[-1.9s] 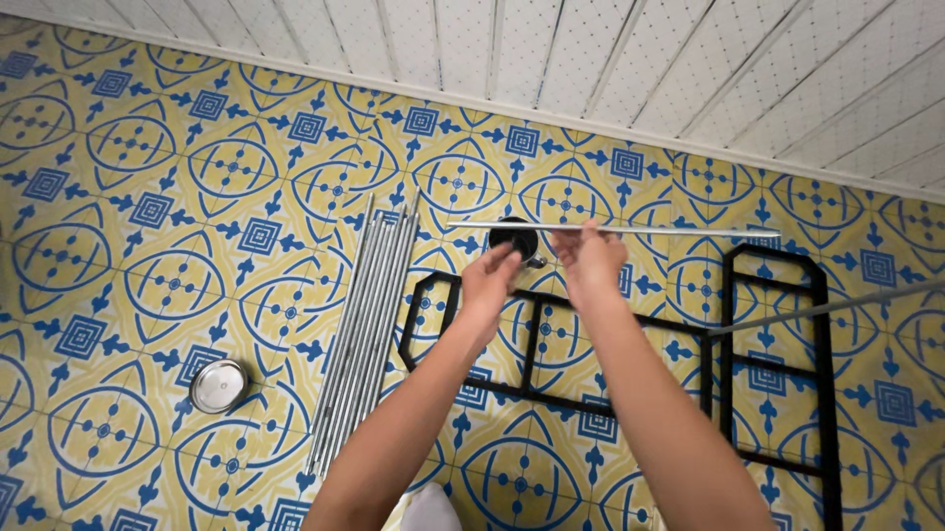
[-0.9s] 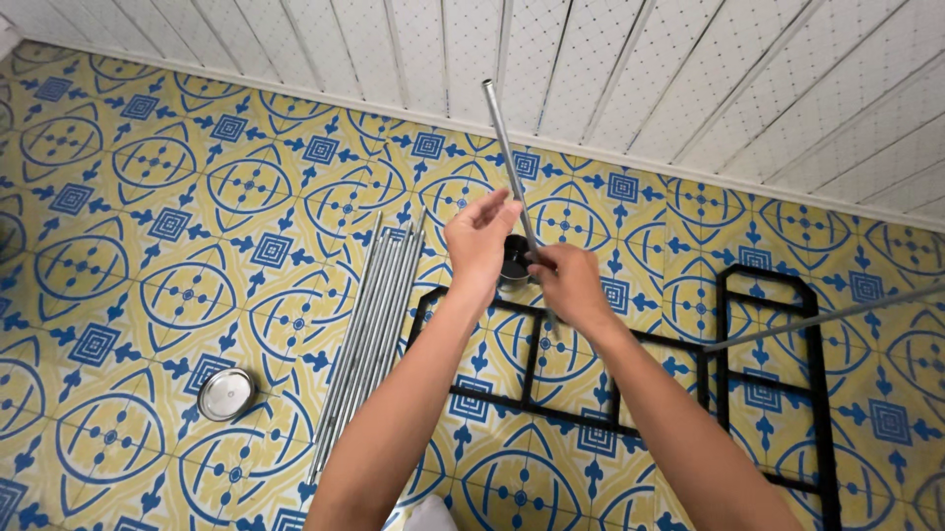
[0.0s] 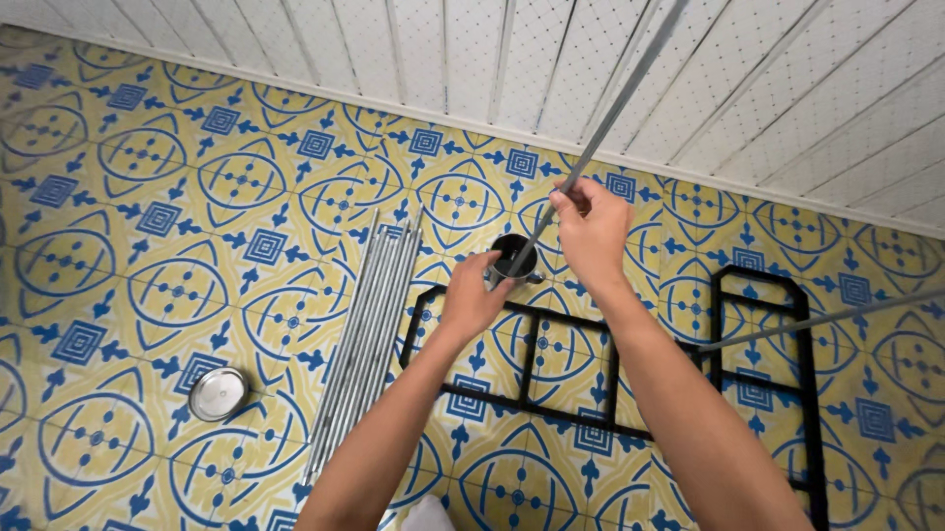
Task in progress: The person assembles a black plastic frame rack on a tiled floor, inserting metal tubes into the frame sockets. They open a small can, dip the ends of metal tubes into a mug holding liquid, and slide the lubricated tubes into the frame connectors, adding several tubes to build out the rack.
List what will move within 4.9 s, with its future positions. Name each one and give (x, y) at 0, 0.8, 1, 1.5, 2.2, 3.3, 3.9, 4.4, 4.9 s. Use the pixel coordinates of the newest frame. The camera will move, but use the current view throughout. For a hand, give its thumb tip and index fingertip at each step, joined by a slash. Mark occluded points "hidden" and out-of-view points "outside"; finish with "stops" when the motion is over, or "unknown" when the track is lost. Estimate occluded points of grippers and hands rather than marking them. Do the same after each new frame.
silver metal tube: (588, 155) (579, 179) (577, 182) (577, 183) (615, 165) (747, 211) (735, 251) (735, 258) (745, 276)
left hand: (511, 281)/(497, 251) (473, 335)/(469, 296) (473, 335)/(469, 297) (475, 333)/(471, 296) (468, 334)/(466, 301) (544, 336)/(550, 314) (551, 357)/(548, 312) stops
right hand: (556, 194)/(559, 184) (541, 222)/(543, 214) (540, 223)/(541, 215) (540, 223)/(539, 217) (557, 213)/(558, 208) (670, 264)/(669, 260) (669, 289)/(669, 284) (669, 293)/(668, 288) (672, 304)/(672, 298)

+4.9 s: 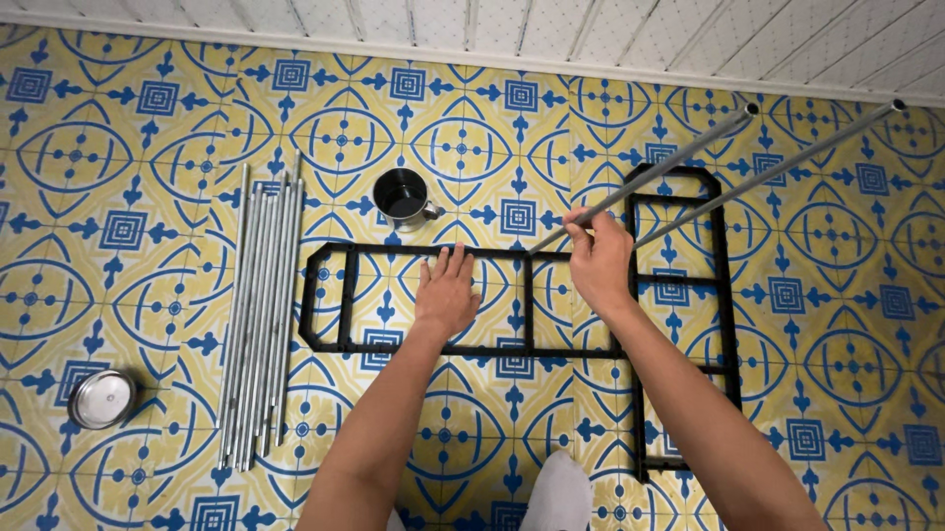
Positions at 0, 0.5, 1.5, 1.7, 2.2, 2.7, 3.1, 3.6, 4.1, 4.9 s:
silver metal tube: (635, 183) (642, 196) (605, 172) (602, 171) (601, 186) (599, 176) stops
right hand: (571, 223)/(571, 218) (575, 229)/(574, 222) (555, 217)/(549, 208) (555, 222)/(549, 220) (551, 223)/(551, 221) (552, 226)/(548, 224) (551, 227)/(550, 225) (549, 231)/(546, 228) (553, 228)/(554, 219) (548, 231)/(544, 228)

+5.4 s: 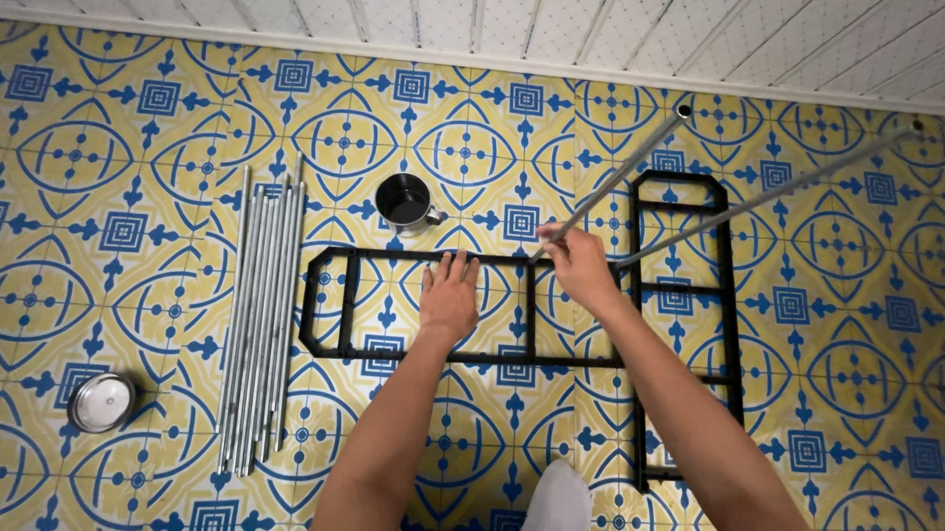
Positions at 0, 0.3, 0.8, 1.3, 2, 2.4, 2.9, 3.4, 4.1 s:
silver metal tube: (233, 316) (233, 316) (233, 316) (233, 316) (233, 316) (233, 316) (233, 316) (228, 304) (224, 139)
left hand: (466, 297)/(473, 259) (468, 296)/(473, 258) (466, 295)/(473, 258) (467, 299)/(473, 259) (459, 293)/(476, 255) (343, 271)/(350, 250) (269, 310)/(267, 300) (277, 310)/(274, 313) (353, 233)/(350, 229)
right hand: (547, 241)/(541, 235) (550, 241)/(544, 241) (544, 239)/(543, 231) (549, 238)/(546, 233) (527, 323)/(541, 310) (423, 306)/(423, 284) (334, 323)/(316, 284) (320, 312)/(317, 287) (356, 261)/(359, 248)

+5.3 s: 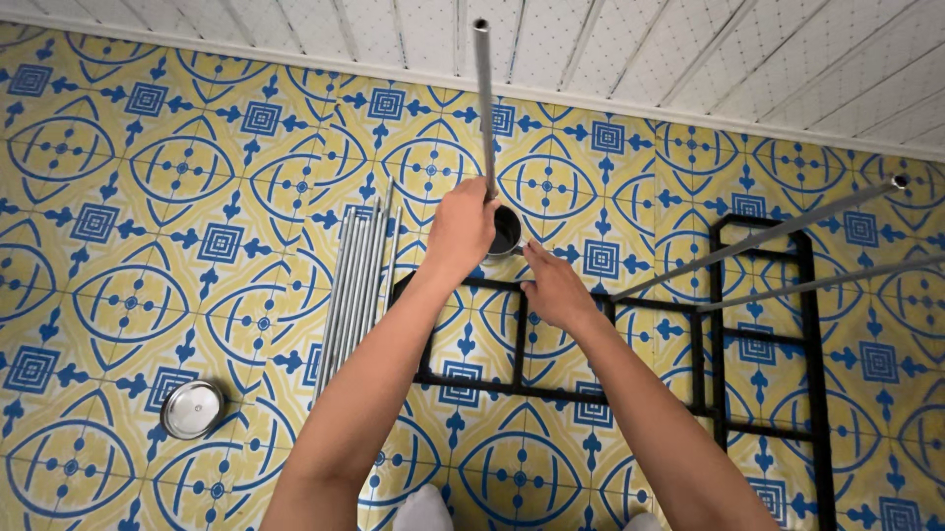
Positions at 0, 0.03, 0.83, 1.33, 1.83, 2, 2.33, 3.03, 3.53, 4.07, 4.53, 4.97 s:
silver metal tube: (487, 145) (490, 146) (477, 141) (322, 192) (321, 214) (347, 231) (412, 246) (479, 242) (517, 212) (476, 115) (460, 117) (485, 123)
left hand: (494, 201)/(489, 192) (494, 201)/(489, 193) (490, 197)/(485, 192) (405, 200)/(402, 206) (396, 208)/(397, 215) (399, 214)/(404, 225) (431, 227)/(438, 235) (469, 270)/(458, 250) (472, 255)/(467, 249) (493, 154)/(488, 148) (478, 161)/(473, 151) (492, 171)/(486, 160)
right hand: (526, 287)/(527, 246) (526, 287)/(527, 246) (528, 288)/(530, 248) (535, 287)/(535, 253) (532, 285)/(533, 257) (522, 288)/(524, 277) (493, 244)/(487, 244) (524, 209)/(519, 214) (514, 216)/(510, 223) (527, 210)/(524, 198) (525, 240)/(510, 216) (526, 249)/(513, 224)

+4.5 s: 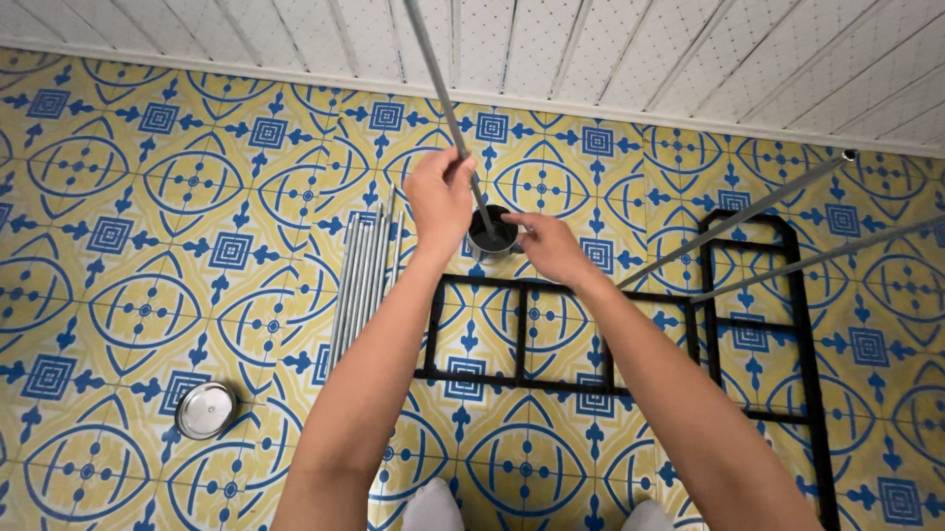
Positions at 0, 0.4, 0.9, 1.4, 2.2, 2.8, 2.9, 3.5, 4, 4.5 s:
silver metal tube: (450, 115) (474, 125) (484, 131) (441, 114) (591, 161) (604, 193) (602, 193) (601, 197) (607, 190) (606, 190)
left hand: (470, 161)/(465, 152) (483, 171)/(478, 161) (489, 175)/(484, 164) (468, 166)/(463, 158) (539, 232)/(532, 215) (450, 335)/(437, 289) stops
right hand: (518, 238)/(503, 215) (520, 247)/(506, 223) (520, 248)/(507, 225) (506, 227)/(504, 203) (545, 242)/(543, 232) (544, 254)/(542, 250) stops

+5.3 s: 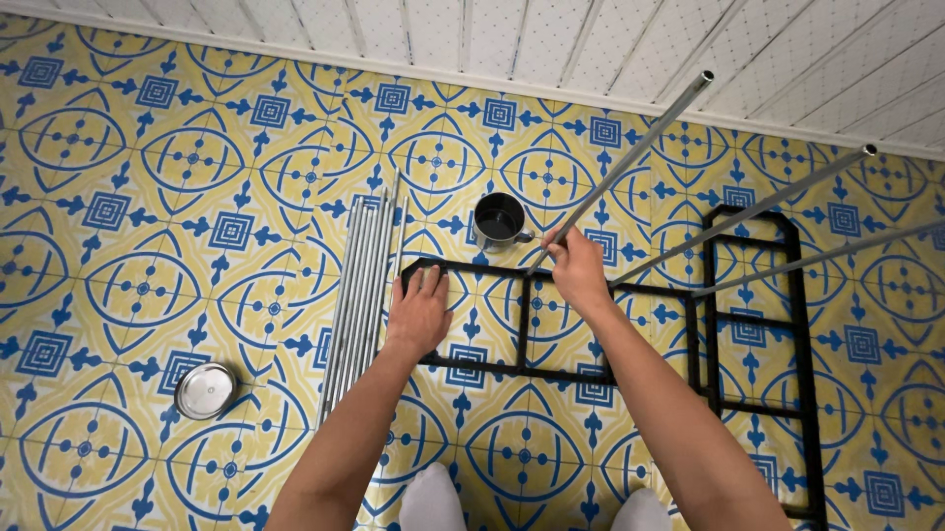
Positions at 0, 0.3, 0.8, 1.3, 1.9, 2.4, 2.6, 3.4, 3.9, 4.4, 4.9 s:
silver metal tube: (614, 177) (609, 178) (615, 186) (605, 210) (598, 202) (596, 201) (596, 196) (590, 202) (587, 196) (600, 205) (600, 205)
left hand: (448, 313)/(442, 275) (448, 311)/(443, 274) (445, 309)/(442, 278) (447, 307)/(443, 277) (445, 306)/(442, 280) (448, 307)/(446, 277) (449, 311)/(445, 276) (429, 335)/(440, 279) (431, 329)/(441, 275) (383, 326)/(382, 320) (390, 330)/(383, 330)
right hand: (554, 243)/(548, 241) (551, 245)/(547, 241) (552, 245)/(548, 242) (548, 253)/(548, 248) (543, 253)/(540, 251) (547, 252)/(546, 249) (545, 252)/(545, 247) (544, 255)/(542, 252) (536, 251)/(541, 243) (456, 315)/(461, 303) (440, 342)/(435, 321)

